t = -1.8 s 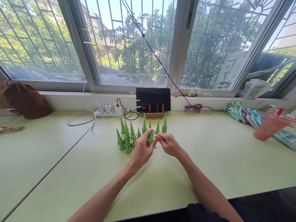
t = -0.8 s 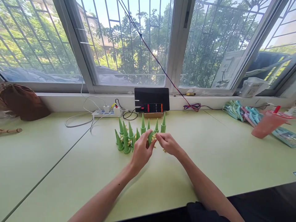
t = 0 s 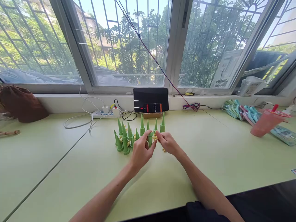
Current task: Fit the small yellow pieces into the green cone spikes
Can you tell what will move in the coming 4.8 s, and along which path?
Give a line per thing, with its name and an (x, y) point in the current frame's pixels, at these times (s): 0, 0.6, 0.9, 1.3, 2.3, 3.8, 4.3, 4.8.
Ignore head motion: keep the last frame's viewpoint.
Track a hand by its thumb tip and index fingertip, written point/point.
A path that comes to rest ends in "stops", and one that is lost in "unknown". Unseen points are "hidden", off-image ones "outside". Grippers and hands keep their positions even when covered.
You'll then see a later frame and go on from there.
green cone spike: (150, 139) (151, 148) (152, 148) (150, 145) stops
green cone spike: (163, 120) (163, 120) (163, 120) (163, 120) (163, 120) (164, 118) (164, 115) (164, 114)
left hand: (156, 141)/(153, 132) (155, 151)/(154, 143) (156, 153)/(154, 144) (158, 156)/(159, 157) (163, 155)/(162, 161) (161, 152)/(164, 151) (161, 151)/(163, 151) (158, 147)/(161, 145)
right hand: (156, 131)/(163, 142) (161, 127)/(166, 138) (160, 127)/(164, 139) (160, 128)/(163, 140) (163, 130)/(162, 131) (163, 129)/(160, 121) (165, 127)/(161, 117) (165, 126)/(161, 116)

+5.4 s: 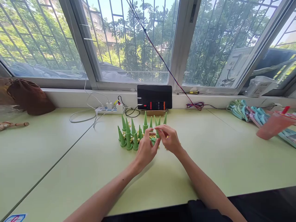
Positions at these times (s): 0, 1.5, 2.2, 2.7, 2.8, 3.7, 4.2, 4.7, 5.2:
right hand: (159, 130)/(154, 130) (160, 140)/(155, 140) (161, 132)/(157, 127) (157, 131)/(160, 130) (157, 130)/(160, 131) (160, 129)/(161, 133) (159, 130)/(161, 133) (159, 131)/(160, 134) (161, 129)/(161, 132)

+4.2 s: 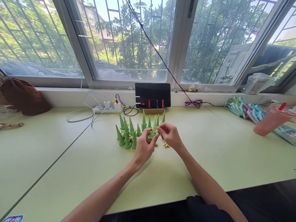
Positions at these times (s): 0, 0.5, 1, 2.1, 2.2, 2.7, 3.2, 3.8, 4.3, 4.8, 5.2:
right hand: (157, 128)/(159, 132) (157, 129)/(158, 132) (159, 127)/(159, 130) (158, 129)/(158, 131) (158, 129)/(159, 132) (158, 128)/(161, 134) (158, 127)/(162, 134) (159, 126)/(163, 135) (158, 126)/(165, 136) (159, 126)/(164, 136) (158, 129)/(157, 129)

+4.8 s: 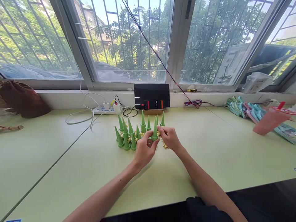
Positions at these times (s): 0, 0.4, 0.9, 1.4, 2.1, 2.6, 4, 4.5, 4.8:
right hand: (158, 127)/(164, 137) (157, 130)/(157, 130) (156, 132)/(155, 130) (157, 131)/(160, 137) (157, 128)/(160, 135) (156, 132)/(158, 135) (156, 131)/(160, 137) (157, 132)/(159, 136) (157, 132)/(158, 136)

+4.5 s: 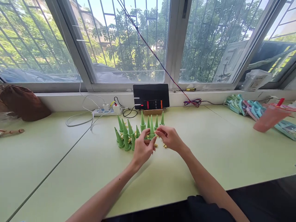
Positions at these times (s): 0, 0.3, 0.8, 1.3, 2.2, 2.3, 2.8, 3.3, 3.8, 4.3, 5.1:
green cone spike: (152, 129) (152, 130) (152, 131) (154, 133) (154, 137) (154, 136) (156, 137) (155, 134) (155, 132) stops
left hand: (157, 137)/(153, 131) (158, 138)/(153, 132) (158, 138)/(153, 133) (159, 140)/(155, 135) (160, 142)/(154, 136) (160, 142)/(153, 137) (163, 145)/(156, 138) (161, 141)/(155, 134) (159, 138)/(155, 133) stops
right hand: (157, 132)/(159, 136) (157, 132)/(158, 136) (157, 132)/(160, 137) (158, 130)/(165, 138) (159, 131)/(162, 140) (159, 132)/(162, 140) (159, 134)/(162, 140) (159, 132)/(161, 136) (159, 130)/(160, 134) (159, 134)/(157, 130) (159, 134)/(157, 134)

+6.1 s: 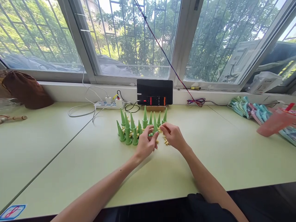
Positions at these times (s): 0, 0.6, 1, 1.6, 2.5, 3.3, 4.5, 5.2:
right hand: (161, 126)/(163, 134) (160, 130)/(158, 127) (160, 129)/(159, 128) (162, 127)/(168, 135) (160, 129)/(159, 129) (160, 130)/(160, 134) (159, 130)/(158, 129) (160, 129)/(162, 135)

